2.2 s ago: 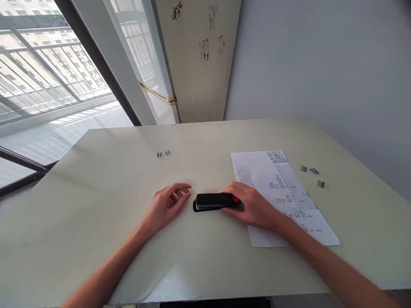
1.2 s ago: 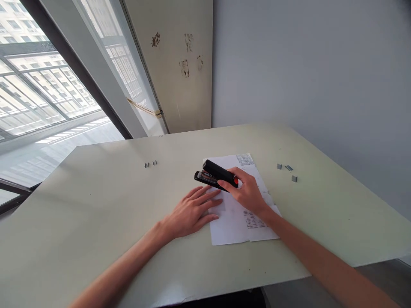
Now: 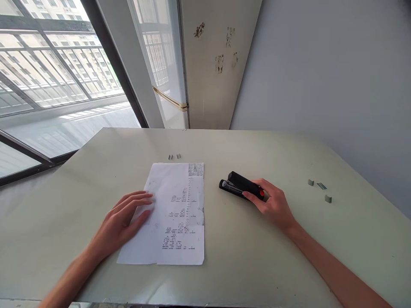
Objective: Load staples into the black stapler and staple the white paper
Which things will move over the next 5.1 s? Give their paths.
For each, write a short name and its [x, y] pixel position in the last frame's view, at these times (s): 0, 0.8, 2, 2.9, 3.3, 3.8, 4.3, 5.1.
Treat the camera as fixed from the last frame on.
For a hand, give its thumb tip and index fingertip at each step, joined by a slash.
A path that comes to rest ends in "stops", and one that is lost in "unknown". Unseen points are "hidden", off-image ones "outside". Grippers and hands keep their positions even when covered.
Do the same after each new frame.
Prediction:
black stapler: [243, 187] [242, 188] [242, 188] [259, 177] [238, 188] [212, 197] [207, 198] [205, 199]
white printed paper: [170, 210] [170, 210] [170, 210] [269, 213] [262, 212] stops
left hand: [150, 216]/[154, 206] [157, 215]/[160, 196] [158, 215]/[161, 197] [253, 215]/[251, 197] [217, 200]/[215, 186] [198, 200]/[197, 198] [197, 203]/[194, 201] [160, 171]/[176, 177]
right hand: [245, 192]/[247, 192] [244, 193]/[246, 192] [244, 193]/[246, 192] [262, 183]/[265, 182] [242, 194]/[244, 190] [212, 201]/[213, 197] [220, 193]/[211, 195] [208, 198]/[209, 203]

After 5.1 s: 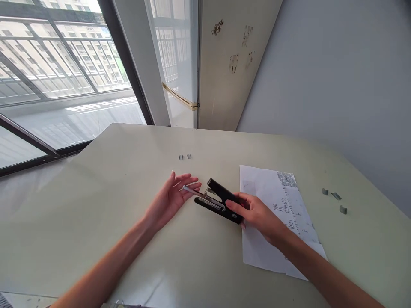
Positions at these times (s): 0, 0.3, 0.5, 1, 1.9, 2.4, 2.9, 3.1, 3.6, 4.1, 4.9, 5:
black stapler: [220, 202] [223, 205] [227, 208] [253, 210] [280, 210] [272, 206] [294, 188] [266, 176] [214, 153] [195, 149] stops
white printed paper: [276, 218] [276, 218] [276, 218] [276, 218] [276, 218] [276, 218] [239, 215] [196, 225] [168, 220] [175, 218] stops
small strip of staples: hidden hidden hidden [202, 185] [197, 167] [194, 160] stops
left hand: [175, 171]/[191, 178] [189, 171]/[198, 172] [193, 173]/[200, 172] [204, 177]/[208, 175] [208, 165]/[215, 158] [244, 182]/[251, 171] [227, 230]/[240, 210] [175, 236]/[191, 217] [146, 225]/[162, 213] [150, 218]/[162, 206] [155, 167]/[155, 167] [155, 167]/[155, 166]
right hand: [225, 201]/[223, 206] [230, 201]/[225, 212] [235, 203]/[226, 213] [263, 209]/[252, 218] [291, 211]/[286, 214] [277, 208]/[273, 207] [301, 191]/[299, 193] [268, 179]/[268, 180] [214, 154]/[217, 153] [198, 151]/[199, 148] [247, 177]/[242, 178] [247, 177]/[242, 178]

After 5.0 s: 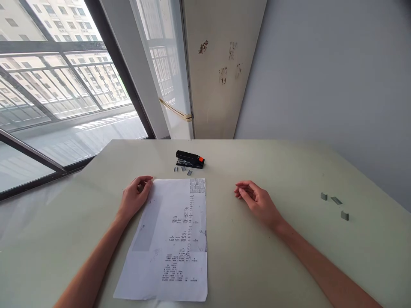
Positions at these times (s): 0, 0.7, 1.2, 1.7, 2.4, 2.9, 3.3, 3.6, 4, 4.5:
black stapler: [190, 160] [190, 160] [190, 160] [191, 157] [244, 205] [240, 205] [240, 206] [242, 207] [246, 203] [247, 204]
left hand: [151, 182]/[152, 181] [151, 182]/[151, 181] [163, 166]/[164, 161] [192, 158]/[190, 154] [244, 208]/[240, 200] [233, 213]/[226, 203] [226, 210]/[220, 209] [223, 210]/[219, 209] [215, 210]/[210, 203] [196, 169]/[191, 171]
right hand: [240, 189]/[236, 189] [241, 189]/[237, 190] [241, 189]/[237, 190] [242, 188]/[237, 189] [258, 182]/[247, 190] [253, 188]/[242, 190] [254, 189]/[243, 189] [243, 209]/[239, 202] [247, 211]/[244, 203] [247, 210]/[244, 202]

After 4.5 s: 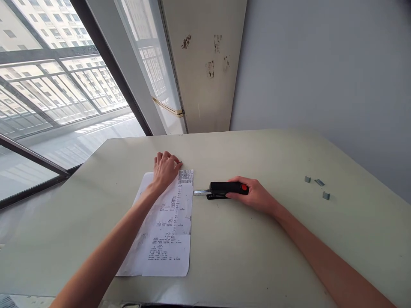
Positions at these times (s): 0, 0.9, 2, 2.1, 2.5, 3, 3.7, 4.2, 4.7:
black stapler: [228, 190] [227, 190] [227, 189] [227, 189] [228, 189] [228, 190] [223, 210] [220, 207] [229, 194]
white printed paper: [161, 220] [161, 220] [161, 220] [161, 220] [161, 220] [161, 220] [161, 220] [161, 220] [174, 227]
small strip of staples: [181, 169] [190, 181] [195, 190] [196, 190] [197, 190] hidden hidden hidden hidden
left hand: [183, 162]/[180, 164] [190, 182]/[199, 185] [198, 190]/[201, 190] [199, 190]/[202, 191] [199, 191]/[201, 191] [198, 197]/[201, 192] [210, 223]/[210, 207] [203, 210]/[203, 197] [188, 181]/[183, 173]
right hand: [227, 195]/[226, 189] [226, 195]/[226, 189] [226, 195]/[226, 189] [226, 195]/[226, 189] [226, 195]/[226, 189] [226, 195]/[227, 190] [223, 215]/[219, 209] [221, 213]/[219, 205] [229, 200]/[229, 193]

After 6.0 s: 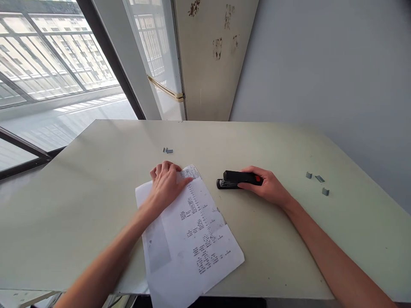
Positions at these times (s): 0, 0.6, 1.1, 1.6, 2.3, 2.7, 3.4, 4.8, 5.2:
black stapler: [240, 180] [240, 180] [241, 182] [241, 183] [237, 183] [228, 185] stops
white printed paper: [184, 232] [184, 234] [194, 237] [195, 234] [194, 238] [191, 237] stops
left hand: [191, 177]/[182, 172] [194, 178]/[190, 166] [210, 181]/[209, 172] [212, 176]/[210, 170] [217, 222]/[223, 202] stops
right hand: [239, 185]/[239, 179] [238, 185]/[239, 179] [238, 188]/[238, 181] [239, 188]/[238, 181] [236, 162]/[229, 169] [220, 165]/[219, 172] [219, 168]/[217, 172] stops

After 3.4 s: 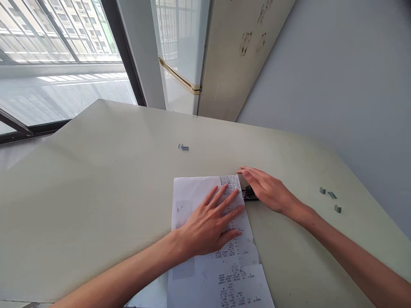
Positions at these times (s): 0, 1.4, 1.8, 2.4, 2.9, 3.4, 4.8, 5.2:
black stapler: [251, 192] [248, 194] [249, 193] [249, 193] [246, 196] [245, 197] [262, 174] [262, 174]
white printed paper: [214, 242] [216, 243] [215, 243] [216, 243] [215, 242] [214, 244] [208, 233] [206, 234]
left hand: [242, 235]/[246, 208] [243, 235]/[247, 208] [242, 235]/[248, 209] [242, 233]/[246, 209] [242, 233]/[247, 208] [241, 233]/[246, 208] [199, 172]/[191, 177] [197, 171]/[190, 174]
right hand: [246, 173]/[237, 176] [244, 176]/[235, 177] [245, 175]/[236, 177] [245, 176]/[235, 176] [242, 178]/[235, 173] [242, 176]/[233, 170] [265, 178]/[263, 170] [265, 177]/[262, 170]

